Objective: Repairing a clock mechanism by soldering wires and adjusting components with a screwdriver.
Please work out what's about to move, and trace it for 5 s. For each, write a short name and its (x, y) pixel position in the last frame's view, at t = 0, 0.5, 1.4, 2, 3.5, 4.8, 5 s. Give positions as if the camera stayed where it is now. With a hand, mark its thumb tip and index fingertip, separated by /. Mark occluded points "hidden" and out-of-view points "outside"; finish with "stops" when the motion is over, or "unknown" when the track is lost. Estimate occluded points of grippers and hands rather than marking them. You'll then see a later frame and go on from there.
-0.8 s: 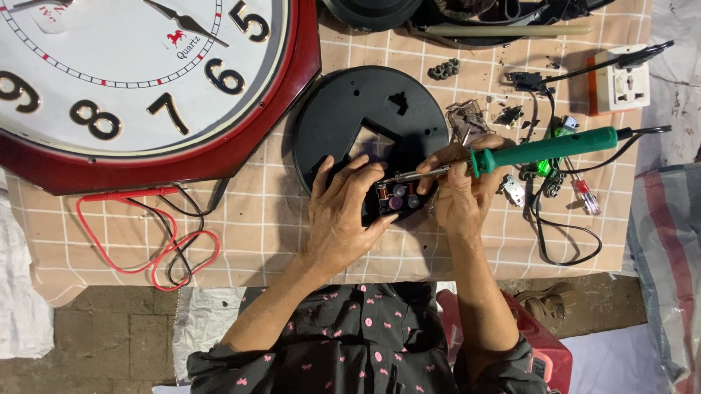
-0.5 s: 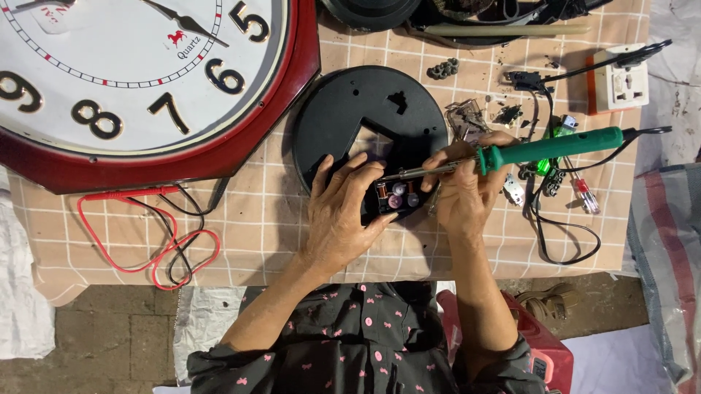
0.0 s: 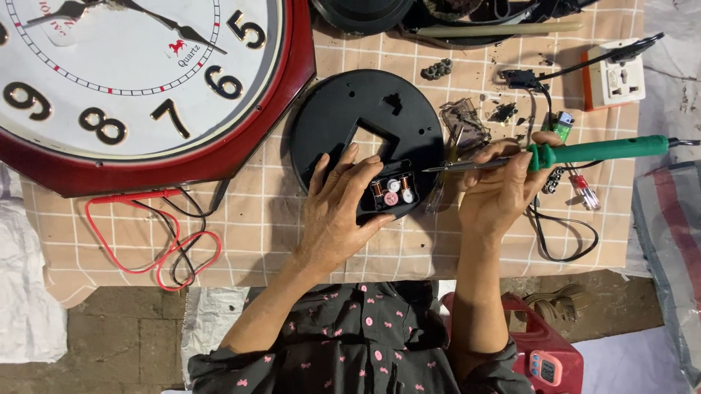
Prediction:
green-handled soldering iron: (551, 155) (527, 150) (527, 151) (523, 150) (522, 152) (500, 173) (500, 173)
right hand: (531, 156)/(540, 139) (501, 155)/(512, 139) (500, 155)/(513, 140) (494, 155)/(508, 140) (490, 155)/(504, 142) (460, 181)/(476, 158) (459, 181)/(476, 160)

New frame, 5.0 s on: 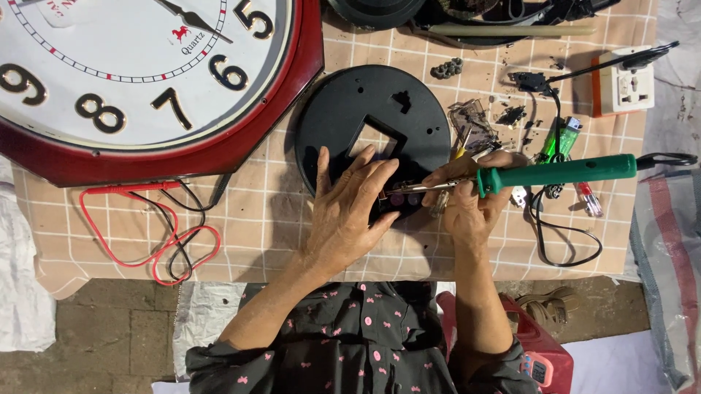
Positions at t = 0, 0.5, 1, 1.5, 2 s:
green-handled soldering iron: (513, 177) (522, 176) (549, 176) (544, 172) (584, 153)
right hand: (470, 184)/(488, 162) (483, 183)/(499, 164) (518, 177)/(531, 162) (507, 176)/(523, 160) (559, 158)/(566, 139)

